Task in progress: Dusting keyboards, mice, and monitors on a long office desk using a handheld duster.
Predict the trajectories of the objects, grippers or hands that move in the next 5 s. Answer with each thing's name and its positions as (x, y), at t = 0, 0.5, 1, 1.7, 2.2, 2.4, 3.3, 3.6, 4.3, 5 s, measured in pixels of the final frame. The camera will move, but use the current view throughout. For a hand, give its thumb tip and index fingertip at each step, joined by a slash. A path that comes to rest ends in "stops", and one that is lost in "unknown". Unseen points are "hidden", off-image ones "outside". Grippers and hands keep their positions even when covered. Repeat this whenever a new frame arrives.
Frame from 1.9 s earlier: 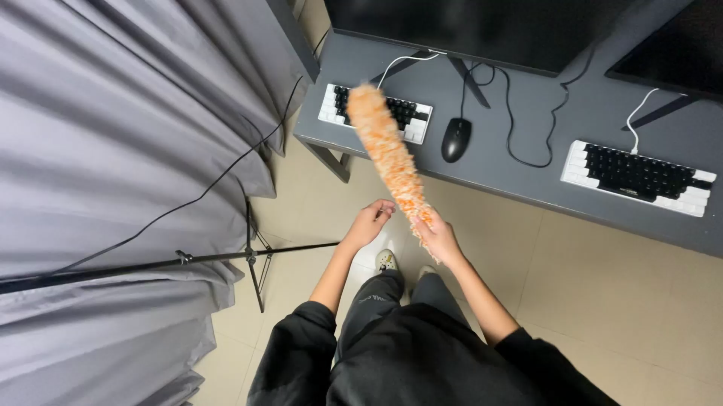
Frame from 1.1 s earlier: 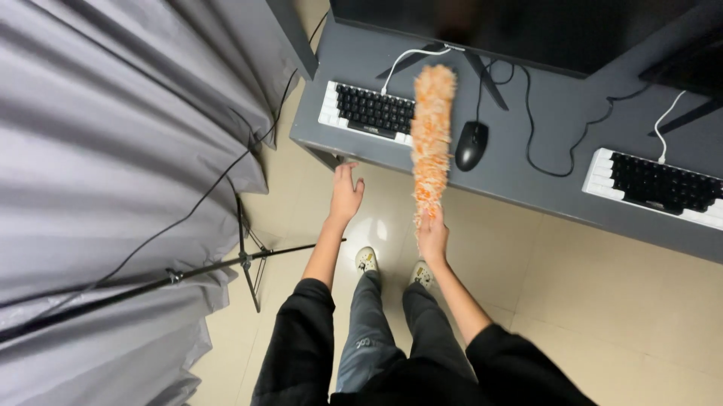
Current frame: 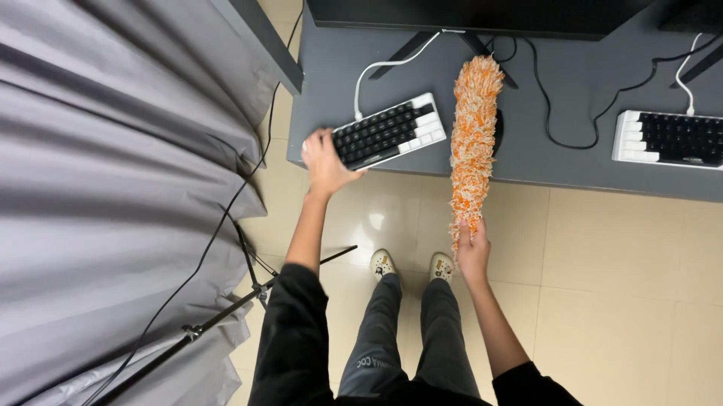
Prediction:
orange and white fluffy duster: (472, 152) (396, 65) (332, 70) (392, 44) (364, 57) (438, 65) (458, 119) (475, 124) (481, 137) (519, 137)
black and white keyboard: (377, 135) (379, 128) (382, 107) (379, 110) (372, 113) (368, 114) (359, 114) (375, 123) (386, 114) (389, 116)
left hand: (363, 173)/(330, 129) (359, 182)/(311, 135) (366, 166)/(316, 125) (365, 163)/(317, 123) (363, 164)/(317, 125) (361, 164)/(316, 127) (362, 156)/(315, 129) (364, 160)/(330, 119) (364, 141)/(350, 87) (365, 142)/(356, 86)
right hand: (465, 221)/(466, 220) (392, 168)/(389, 165) (369, 120)/(371, 108) outside (395, 109)/(400, 97) (427, 126)/(421, 124) (463, 183)/(467, 168) (476, 195)/(482, 178) (484, 217)/(487, 202) (513, 219)/(517, 204)

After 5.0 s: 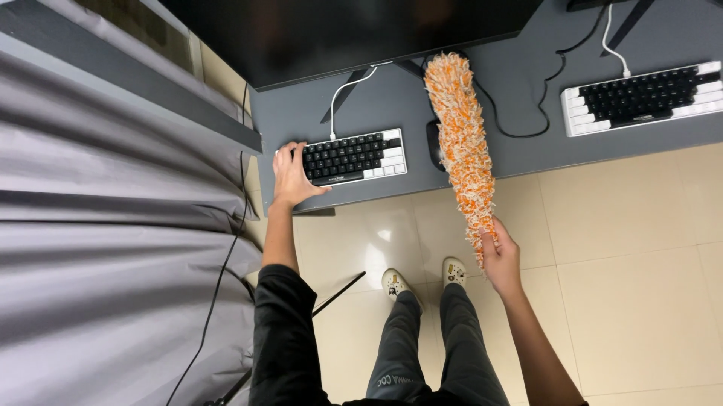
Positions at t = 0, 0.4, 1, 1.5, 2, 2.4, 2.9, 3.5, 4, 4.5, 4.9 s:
orange and white fluffy duster: (464, 152) (486, 153) (509, 154) (486, 147) (427, 125) (507, 101) (427, 87) (421, 79) (484, 75) (510, 112) (536, 132)
black wired mouse: (436, 144) (436, 144) (445, 139) (404, 138) (407, 158) (403, 159) (415, 150) (415, 149) (423, 143) stops
loose black cable: (524, 135) (524, 135) (524, 135) (524, 135) (524, 135) (524, 135) (524, 135) (524, 135) (524, 135) (509, 146) (537, 169)
left hand: (327, 190)/(303, 143) (335, 192)/(304, 137) (470, 160)/(438, 120) (414, 147)/(413, 139) (422, 170)/(412, 153) (417, 167)/(409, 155) (430, 157)/(417, 144) (434, 153)/(414, 146) (448, 148)/(416, 143) (448, 153)/(414, 143) (447, 161)/(418, 143)
right hand: (481, 231)/(482, 214) (502, 231)/(501, 214) (530, 225)/(530, 210) (507, 224)/(505, 206) (474, 162)/(466, 145) (508, 166)/(510, 148) (445, 112)/(442, 100) (435, 92)/(442, 74) (517, 99)/(517, 81) (522, 174)/(519, 162) (546, 204)/(549, 189)

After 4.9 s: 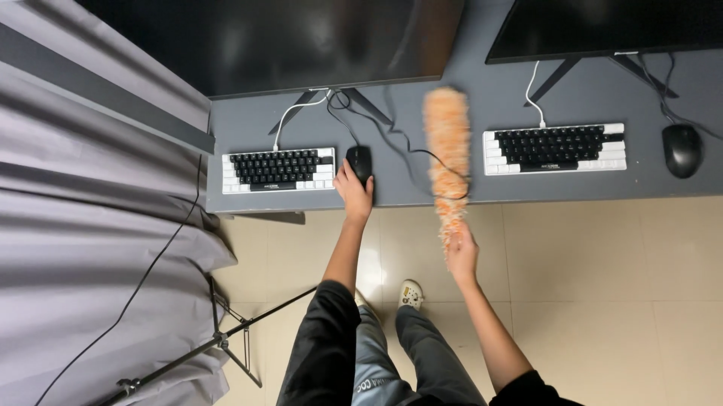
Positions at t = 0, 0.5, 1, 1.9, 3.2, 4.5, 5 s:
orange and white fluffy duster: (450, 164) (468, 178) (464, 168) (599, 181) (612, 201) (513, 96) (566, 73)
loose black cable: (452, 197) (471, 199) (431, 176) (473, 179) (452, 178) stops
black and white keyboard: (554, 149) (554, 149) (554, 149) (554, 149) (590, 142) (580, 132) (565, 136)
left hand: (371, 179)/(344, 159) (420, 192)/(423, 160) (413, 162)/(414, 153) (501, 197)/(499, 171) (564, 199)/(532, 155) (568, 197)/(529, 158) (566, 199)/(526, 166)
right hand: (452, 230)/(457, 217) (470, 243)/(475, 232) (465, 233)/(471, 217) (574, 266)/(587, 253) (629, 270)/(628, 263) (533, 151)/(529, 155) (580, 103)/(566, 104)

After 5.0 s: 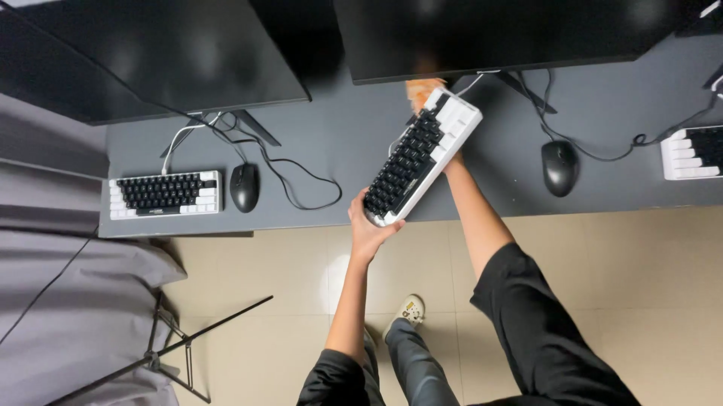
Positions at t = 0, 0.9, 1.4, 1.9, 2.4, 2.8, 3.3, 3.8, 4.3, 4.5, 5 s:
orange and white fluffy duster: (424, 94) (481, 171) (532, 204) (504, 201) (500, 194) (528, 199) (631, 203) (658, 204) (622, 181) (546, 170) (511, 129)
black and white keyboard: (419, 158) (416, 170) (437, 175) (434, 168) stops
black wired mouse: (559, 168) (559, 168) (559, 168) (559, 168) (559, 168) (559, 168) (559, 168) (560, 158) (503, 161) (491, 170) (481, 182)
black cable with a small loop: (639, 140) (639, 140) (639, 140) (639, 140) (639, 140) (639, 140) (635, 134) (583, 124) (599, 127) (535, 173) (532, 166)
left hand: (404, 224)/(370, 190) (400, 228)/(363, 193) (401, 212)/(386, 166) (393, 195)/(390, 148) (394, 197)/(388, 147) (430, 201)/(420, 153) (560, 201)/(555, 168) (592, 179)/(557, 140) (535, 175)/(517, 163) (519, 183)/(500, 169) (504, 198)/(485, 181)
right hand: (440, 123)/(430, 124) (498, 216)/(502, 206) (528, 279)/(523, 273) (498, 281)/(498, 272) (491, 274)/(489, 265) (519, 286)/(523, 277) (643, 290)/(644, 288) (707, 288)/(700, 282) (624, 257)/(625, 250) (586, 230)/(587, 222) (557, 175)/(550, 165)

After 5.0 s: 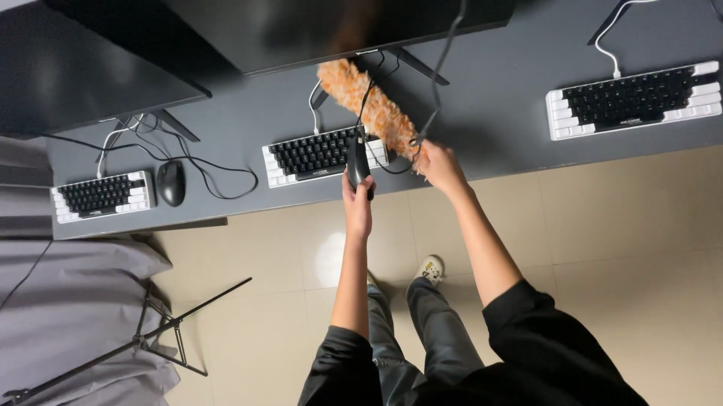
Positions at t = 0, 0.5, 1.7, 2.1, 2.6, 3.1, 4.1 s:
orange and white fluffy duster: (376, 113) (430, 129) (510, 121) (494, 117) (476, 107) (479, 100) (396, 70)
black wired mouse: (358, 165) (379, 164) (396, 166) (410, 165) (421, 139) (416, 144) (416, 144)
black cable with a small loop: (413, 144) (447, 173) (457, 127) (457, 127) (457, 127) (462, 123) (401, 204)
left hand: (368, 180)/(357, 165) (390, 179)/(376, 163) (411, 176)/(387, 162) (426, 178)/(390, 158) (439, 150)/(403, 136) (468, 130)/(467, 126) (421, 151)/(421, 147)
right hand: (423, 153)/(418, 143) (442, 201)/(443, 190) (493, 190)/(495, 183) (491, 180)/(493, 173) (485, 168)/(483, 164) (488, 153)/(486, 150) (419, 84)/(416, 80)

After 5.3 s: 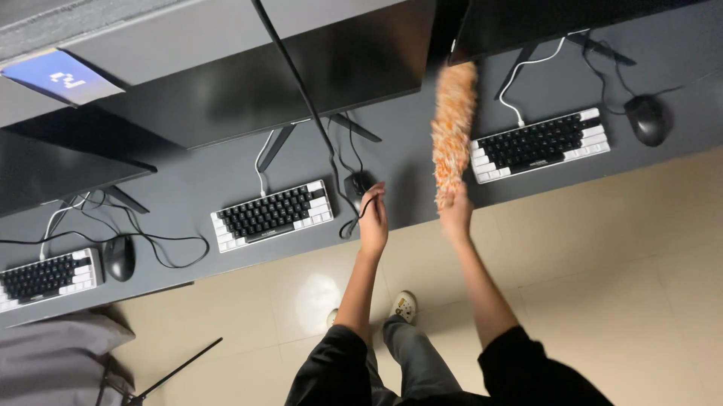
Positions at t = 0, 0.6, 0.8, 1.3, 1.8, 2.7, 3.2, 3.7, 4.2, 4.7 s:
orange and white fluffy duster: (453, 130) (417, 205) (449, 227) (499, 216) (586, 159) (659, 186) (511, 209) (464, 167) (428, 146) (429, 117)
black cable with a small loop: (349, 227) (388, 181) stops
black and white keyboard: (539, 145) (539, 145) (539, 145) (539, 145) (517, 153) (534, 150) (531, 136) (538, 148) (528, 149) (522, 129)
left hand: (379, 196)/(381, 190) (403, 250)/(404, 235) (404, 266)/(408, 256) (435, 250)/(441, 245) (503, 193)/(489, 155) (526, 191)/(501, 147) (527, 203)/(496, 154) (532, 210)/(504, 164) (516, 210)/(490, 164) (516, 190)/(486, 150)
right hand: (449, 186)/(450, 182) (447, 264)/(448, 256) (466, 295)/(470, 286) (504, 293)/(515, 284) (602, 238)/(589, 246) (667, 262)/(664, 261) (563, 257)/(564, 242) (532, 222)/(529, 209) (483, 200)/(484, 186) (493, 140)/(490, 136)

